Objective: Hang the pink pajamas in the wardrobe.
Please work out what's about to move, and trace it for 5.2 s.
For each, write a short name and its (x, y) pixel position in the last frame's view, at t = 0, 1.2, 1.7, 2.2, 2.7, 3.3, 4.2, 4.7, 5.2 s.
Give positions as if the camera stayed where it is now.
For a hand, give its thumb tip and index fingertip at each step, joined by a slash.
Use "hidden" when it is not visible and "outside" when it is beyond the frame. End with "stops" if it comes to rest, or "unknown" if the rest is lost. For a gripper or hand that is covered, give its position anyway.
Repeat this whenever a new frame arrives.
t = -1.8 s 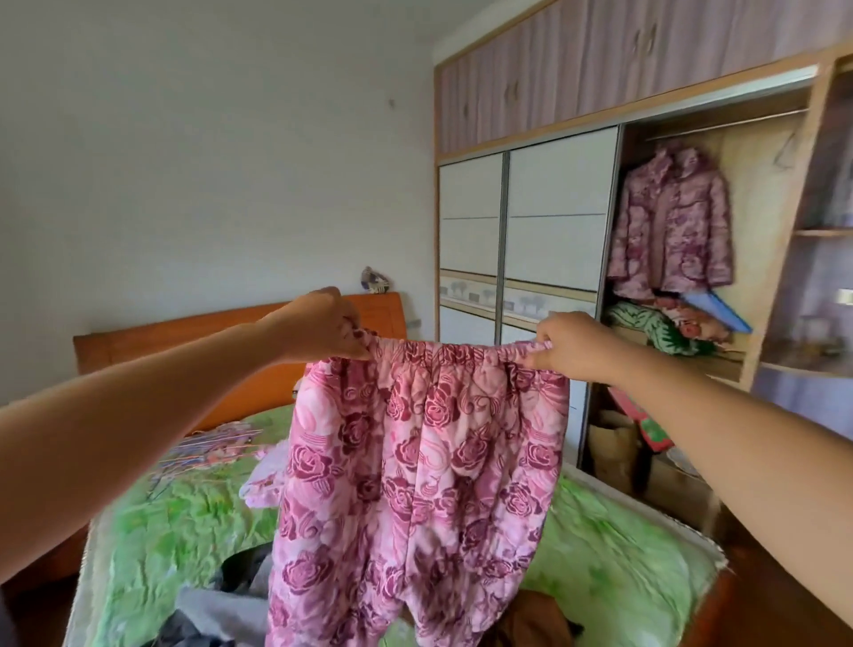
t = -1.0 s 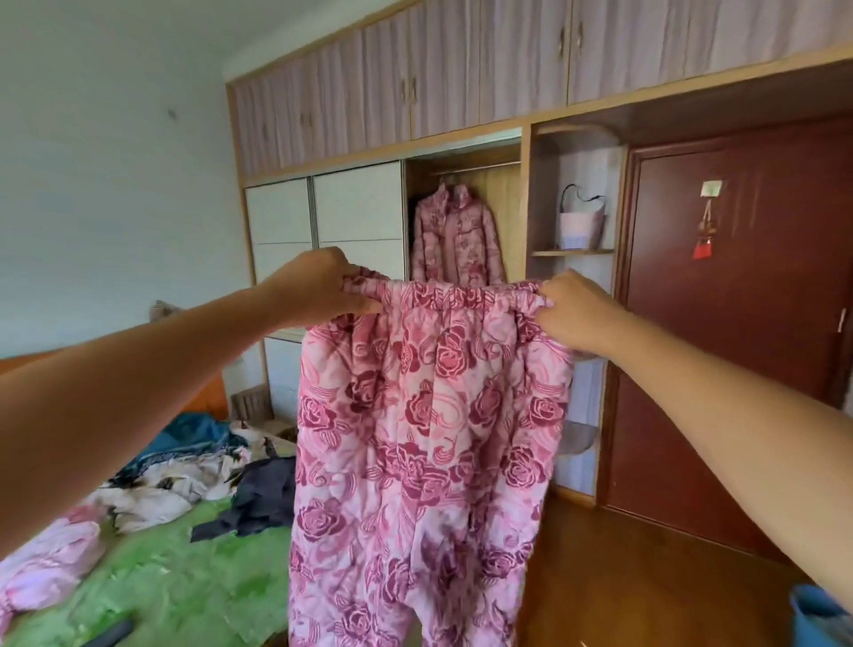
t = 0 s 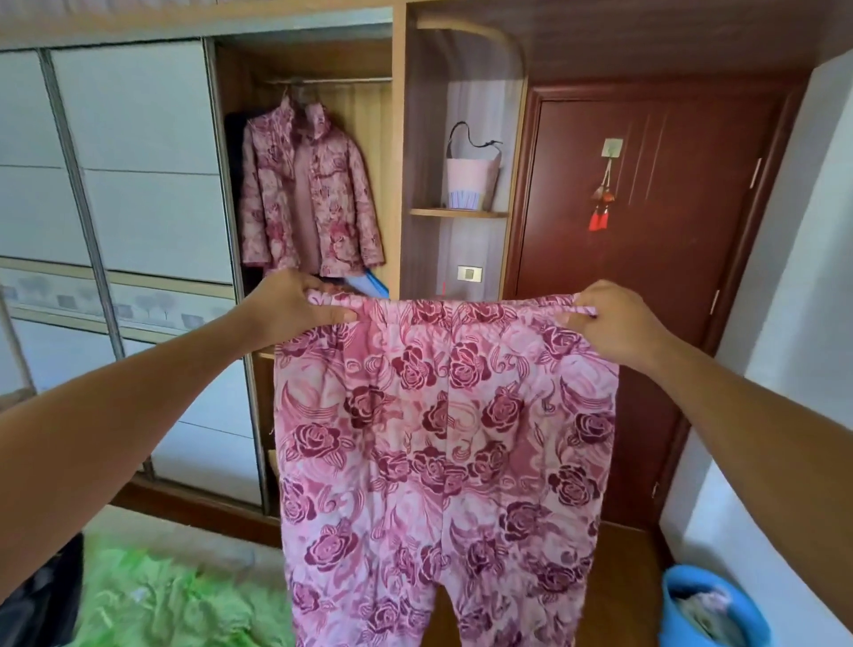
pink floral pajama pants: (444, 474) (368, 321) (345, 307) (330, 279) (339, 256) (349, 232) (344, 287) stops
left hand: (351, 320)/(321, 318) (311, 264)/(293, 268) (300, 258)/(285, 263) (310, 234)/(303, 236) (338, 214)/(333, 213) (343, 188)/(337, 182) (340, 250)/(335, 255) (343, 170)/(343, 172) (347, 158)/(350, 154)
right hand: (558, 320)/(584, 324) (378, 262)/(390, 265) (356, 256)/(364, 260) (358, 240)/(362, 246) (379, 220)/(385, 223) (384, 190)/(388, 198) (361, 249)/(367, 248) (372, 154)/(387, 163) (392, 119)/(395, 129)

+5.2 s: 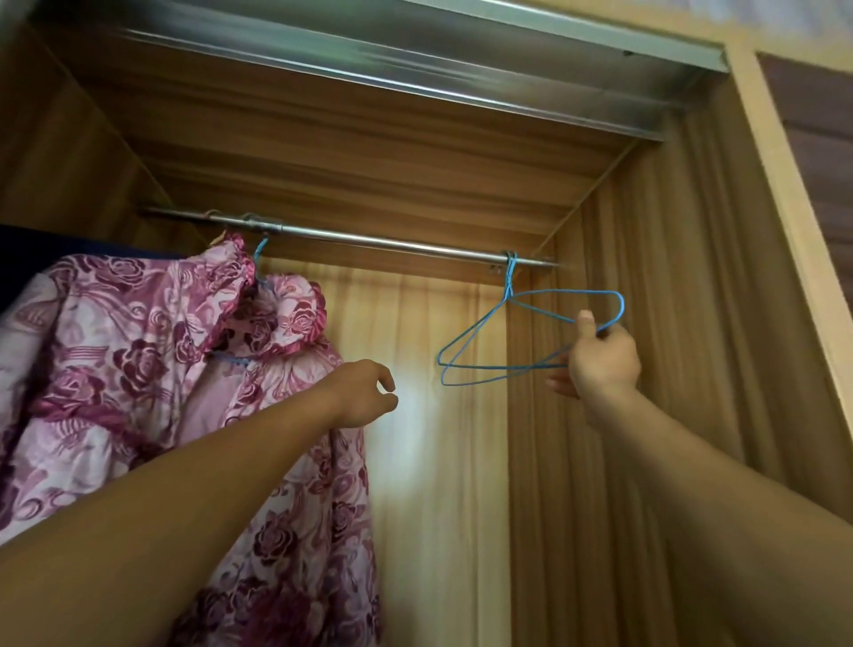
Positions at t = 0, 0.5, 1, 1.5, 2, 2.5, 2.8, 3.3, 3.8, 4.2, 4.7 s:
light blue wire hanger: (530, 327) (527, 308) (531, 289) (512, 283) (409, 423) (312, 573) outside outside outside (396, 644) outside
left hand: (393, 396)/(391, 387) (401, 398)/(398, 386) (394, 402)/(391, 388) (394, 378)/(388, 361) (386, 386)/(394, 399) (341, 511)/(314, 552) (337, 627)/outside outside outside outside outside
right hand: (584, 311)/(573, 336) (595, 296)/(607, 279) (598, 283)/(606, 257) (598, 274)/(592, 254) (530, 352)/(520, 362) outside outside outside outside outside outside

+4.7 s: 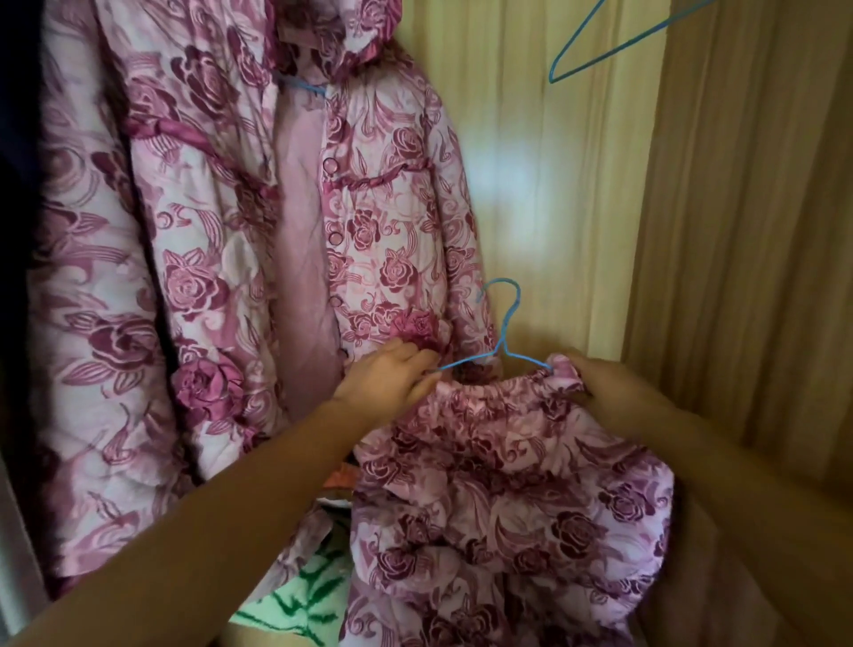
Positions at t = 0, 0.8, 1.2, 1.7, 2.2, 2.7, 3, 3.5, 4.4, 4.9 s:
pink floral pajama pants: (507, 514) (509, 385) (567, 268) (674, 153) (666, 142) (634, 196) (597, 224) (567, 301) (582, 338) (605, 519)
light blue wire hanger: (501, 358) (514, 181) (545, 39) outside outside outside outside hidden hidden hidden
left hand: (436, 377)/(427, 365) (424, 222)/(415, 197) (453, 153)/(422, 125) (559, 4)/(500, 9) outside/(555, 9) (545, 199)/(516, 174) (474, 328)/(451, 277) (466, 437)/(468, 420) (449, 456)/(450, 470) (325, 634)/(315, 597)
right hand: (550, 380)/(548, 360) (612, 219)/(657, 207) (701, 25)/(727, 7) outside outside outside (486, 360)/(494, 346) (467, 472)/(464, 445) (496, 475)/(512, 487) (426, 581)/(433, 548)

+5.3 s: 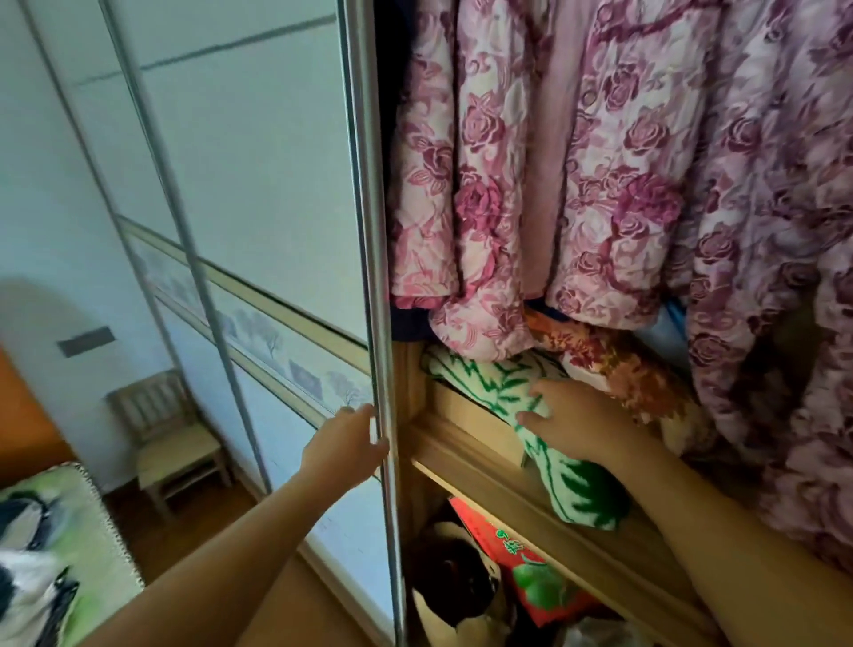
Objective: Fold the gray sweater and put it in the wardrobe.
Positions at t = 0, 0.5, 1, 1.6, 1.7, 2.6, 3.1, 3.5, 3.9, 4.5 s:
white sliding wardrobe door: (273, 280) (268, 253) (305, 269) (456, 324) (493, 329) (628, 372) (250, 316) stops
left hand: (390, 434)/(377, 408) (378, 355)/(370, 344) (439, 386)/(441, 355) (560, 501)/(642, 477) (585, 517)/(685, 500) (762, 617)/outside (539, 579)/(546, 537) (350, 530)/(353, 497) (265, 488)/(268, 467) (248, 409)/(261, 396)
right hand: (515, 411)/(522, 387) (346, 235)/(337, 170) (430, 251)/(438, 219) (825, 357)/outside outside outside (750, 646)/(772, 594) (451, 551)/(472, 502) (337, 489)/(356, 465) (283, 415)/(309, 402)

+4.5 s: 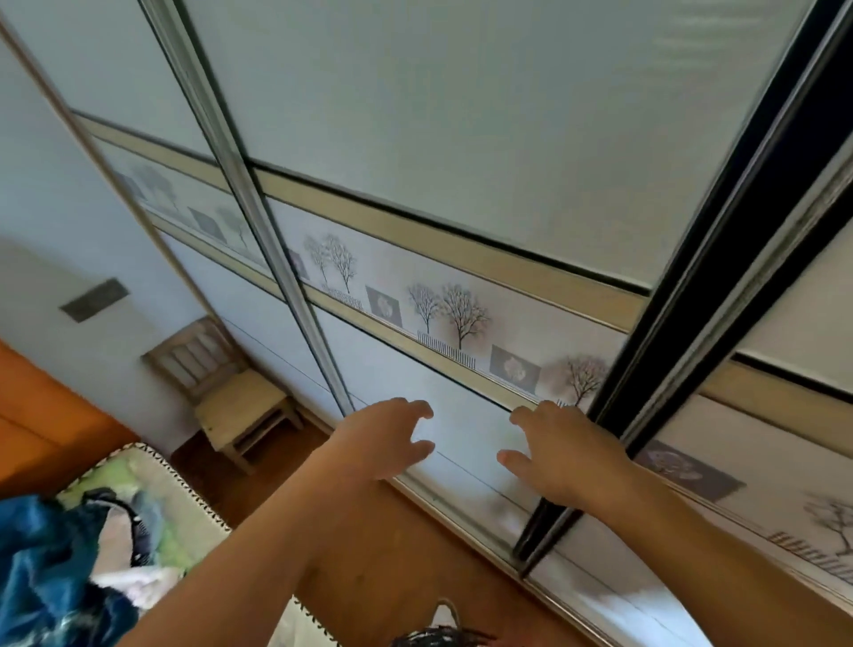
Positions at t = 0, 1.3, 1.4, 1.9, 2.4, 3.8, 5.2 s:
white sliding wardrobe door: (446, 267) (446, 267) (410, 215) (383, 165) (331, 158) (283, 191) hidden
left hand: (434, 437)/(433, 405) (515, 306)/(557, 275) (550, 275)/(610, 234) (588, 192)/(645, 85) (404, 132)/(417, 61) (240, 110)/(226, 41) (520, 461)/(543, 461)
right hand: (499, 445)/(512, 409) (547, 381)/(636, 374) (553, 390)/(632, 370) (527, 335)/(542, 336) (417, 276)/(430, 273) (290, 225)/(305, 215) (538, 547)/(572, 571)

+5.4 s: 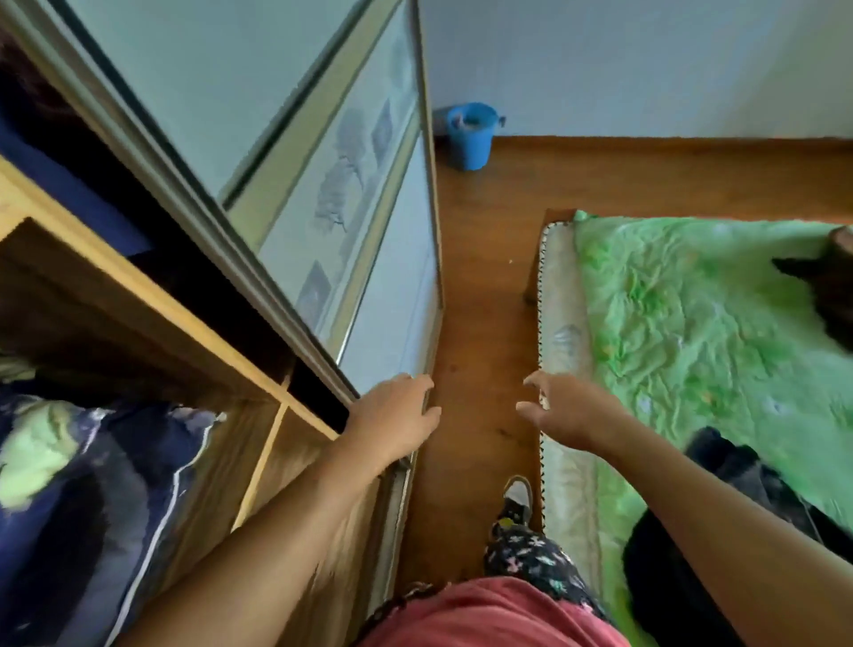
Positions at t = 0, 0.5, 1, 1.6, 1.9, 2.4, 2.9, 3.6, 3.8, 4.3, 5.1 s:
dark gray knit sweater: (753, 487) (753, 487) (753, 487) (753, 487) outside outside outside outside outside outside outside
left hand: (439, 404)/(431, 382) (665, 378)/(668, 361) (729, 463)/(739, 461) (722, 514)/(780, 547) (768, 538)/(769, 548) outside outside outside outside outside outside
right hand: (515, 402)/(523, 380) (734, 434)/(746, 431) (804, 600)/(807, 616) (729, 617)/outside (777, 632)/(794, 640) outside outside outside outside outside outside

